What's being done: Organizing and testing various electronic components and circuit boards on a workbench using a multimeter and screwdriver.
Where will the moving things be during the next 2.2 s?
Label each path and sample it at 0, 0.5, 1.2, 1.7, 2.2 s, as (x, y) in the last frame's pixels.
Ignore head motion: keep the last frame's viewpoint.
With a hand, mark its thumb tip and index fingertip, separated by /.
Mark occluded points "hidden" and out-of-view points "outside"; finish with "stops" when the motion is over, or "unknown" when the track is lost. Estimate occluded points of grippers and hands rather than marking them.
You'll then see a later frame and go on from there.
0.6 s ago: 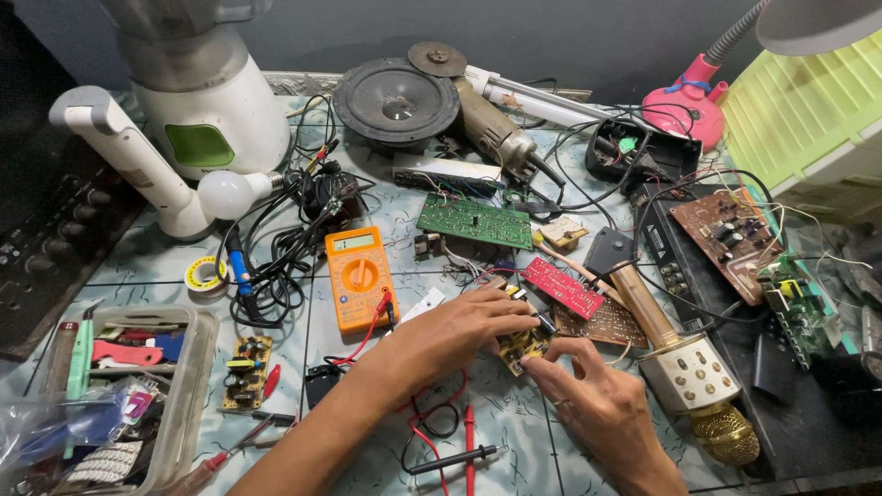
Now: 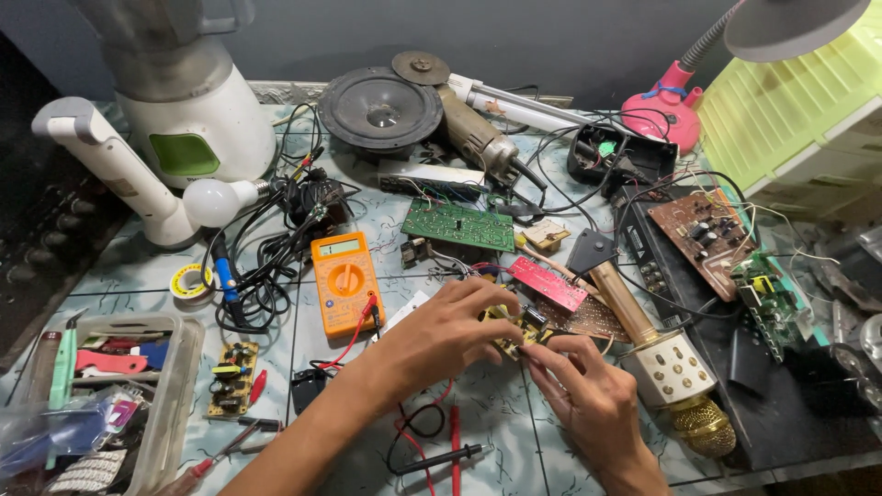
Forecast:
small yellow circuit board: (515, 327) (517, 315) (521, 312) (524, 312) (518, 305)
left hand: (498, 358)/(517, 341) (514, 344)/(519, 339) (510, 334)/(514, 329) (509, 335)/(518, 327) (506, 321)/(518, 304)
right hand: (534, 363)/(528, 345) (534, 356)/(535, 335) (502, 408)/(501, 383) (497, 407)/(487, 393) (507, 379)/(509, 372)

